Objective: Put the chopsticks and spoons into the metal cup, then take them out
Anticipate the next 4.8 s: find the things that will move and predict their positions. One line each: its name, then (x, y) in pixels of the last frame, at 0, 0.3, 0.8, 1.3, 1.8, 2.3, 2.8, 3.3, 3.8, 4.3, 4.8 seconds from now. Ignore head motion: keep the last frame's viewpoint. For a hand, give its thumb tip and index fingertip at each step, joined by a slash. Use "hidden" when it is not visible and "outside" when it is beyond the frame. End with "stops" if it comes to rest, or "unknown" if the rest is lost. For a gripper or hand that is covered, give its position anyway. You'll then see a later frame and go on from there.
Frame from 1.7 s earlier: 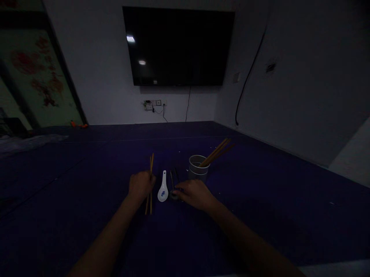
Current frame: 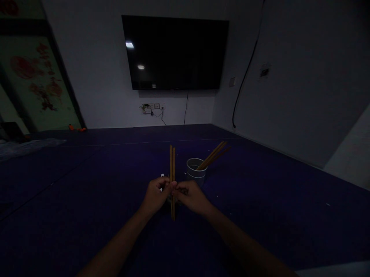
pair of wooden chopsticks: (173, 182) (177, 177) (230, 150) (215, 152) (215, 158) (214, 158) (211, 157) (211, 157) (213, 156) (213, 159) (208, 156)
left hand: (177, 184)/(174, 190) (174, 181)/(177, 180) (170, 180)/(172, 185) (168, 181)/(167, 189) (168, 181)/(167, 190) (168, 181)/(167, 191) (167, 181)/(167, 190) (158, 176)/(159, 185) (158, 178)/(158, 184) stops
right hand: (171, 191)/(174, 200) (174, 184)/(177, 192) (209, 158)/(208, 164) (203, 163)/(205, 171) (200, 166)/(205, 177) (201, 164)/(202, 174) (203, 162)/(204, 170) (203, 161)/(209, 165) (200, 165)/(208, 163) (201, 164)/(201, 170) (203, 163)/(200, 167)

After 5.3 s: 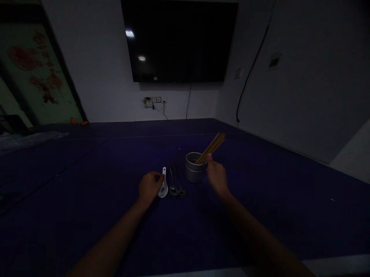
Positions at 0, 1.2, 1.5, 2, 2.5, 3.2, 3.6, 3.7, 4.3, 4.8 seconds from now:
white ceramic spoon: (164, 185) (163, 181) (162, 175) (168, 172) (183, 171) (198, 159) stops
left hand: (163, 176)/(163, 179) (161, 174)/(162, 180) (160, 168)/(161, 173) (165, 173)/(167, 173) (170, 179)/(175, 170) (170, 176)/(173, 170) (169, 177)/(173, 169) (169, 177)/(173, 169) (171, 177)/(175, 172) (172, 178)/(176, 174)
right hand: (208, 156)/(203, 169) (203, 158)/(201, 166) (203, 157)/(201, 168) (206, 161)/(208, 162) (189, 174)/(184, 172) (202, 158)/(199, 158) (199, 159)/(196, 159) (198, 159)/(196, 161) (197, 161)/(196, 164) (197, 161)/(196, 165)

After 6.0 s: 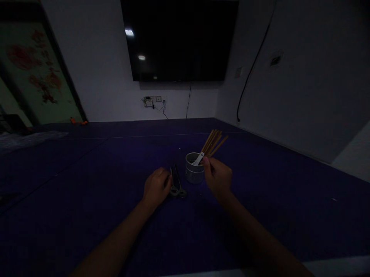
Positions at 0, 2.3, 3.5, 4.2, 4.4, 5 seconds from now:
metal spoon: (173, 184) (173, 176) (171, 172) (172, 173) (175, 176) (173, 166)
left hand: (170, 177)/(171, 179) (178, 182)/(174, 189) (176, 182)/(174, 188) (173, 184)/(175, 186) (172, 183)/(174, 185) (168, 174)/(169, 178)

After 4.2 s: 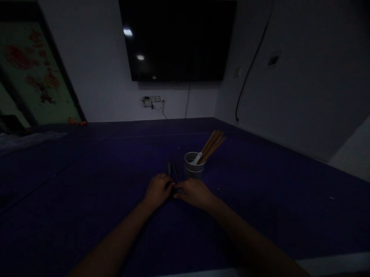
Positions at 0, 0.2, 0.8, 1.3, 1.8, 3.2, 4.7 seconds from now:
metal spoon: (170, 173) (173, 176) (171, 166) (179, 171) (206, 159) (205, 157) hidden
left hand: (172, 184)/(174, 186) (171, 183)/(173, 185) (166, 174)/(167, 177) (170, 178)/(171, 184) (170, 176)/(168, 177) (170, 177)/(173, 174) (172, 178)/(173, 178)
right hand: (175, 197)/(174, 190) (175, 197)/(174, 189) (175, 196)/(174, 188) (181, 169)/(180, 165) (215, 162)/(215, 160) (202, 157)/(203, 153) (176, 194)/(190, 200)

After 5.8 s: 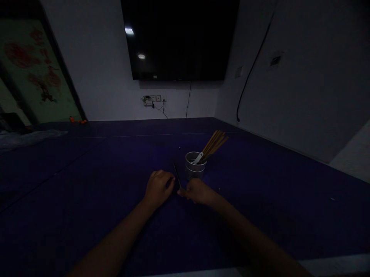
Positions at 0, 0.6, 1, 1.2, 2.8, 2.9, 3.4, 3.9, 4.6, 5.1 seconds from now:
metal spoon: (179, 181) (177, 180) (174, 174) (171, 171) (182, 147) (183, 148) (190, 150) (190, 153) (223, 145) (223, 145)
metal cup: (195, 165) (195, 165) (195, 165) (195, 165) (195, 167) (196, 166) (198, 167) (197, 167) (196, 168) (209, 159)
left hand: (173, 179)/(175, 180) (174, 179)/(174, 181) (173, 176)/(172, 183) (171, 171)/(170, 181) (182, 139)/(180, 146) (185, 141)/(183, 148) (194, 149)/(191, 159) (193, 153)/(194, 155) (172, 168)/(172, 172) (167, 172)/(168, 180)
right hand: (177, 193)/(190, 201) (181, 191)/(188, 199) (182, 182)/(186, 192) (180, 179)/(184, 188) (196, 181)/(199, 176) (195, 181)/(196, 171) (192, 177)/(195, 162) unknown

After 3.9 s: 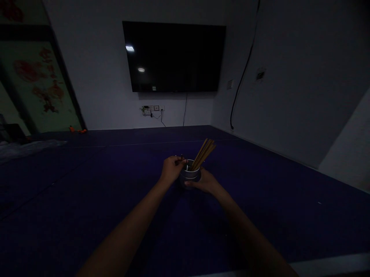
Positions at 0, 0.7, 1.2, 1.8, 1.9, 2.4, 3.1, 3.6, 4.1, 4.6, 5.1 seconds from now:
metal spoon: (183, 160) (212, 153) stops
metal cup: (190, 174) (189, 175) (201, 166) (222, 167) (222, 167) (218, 168) stops
left hand: (186, 160)/(187, 163) (166, 175)/(166, 179) (162, 179)/(163, 187) (159, 177)/(161, 186) (159, 177)/(161, 186) (160, 176)/(161, 187) (169, 186)/(171, 189) stops

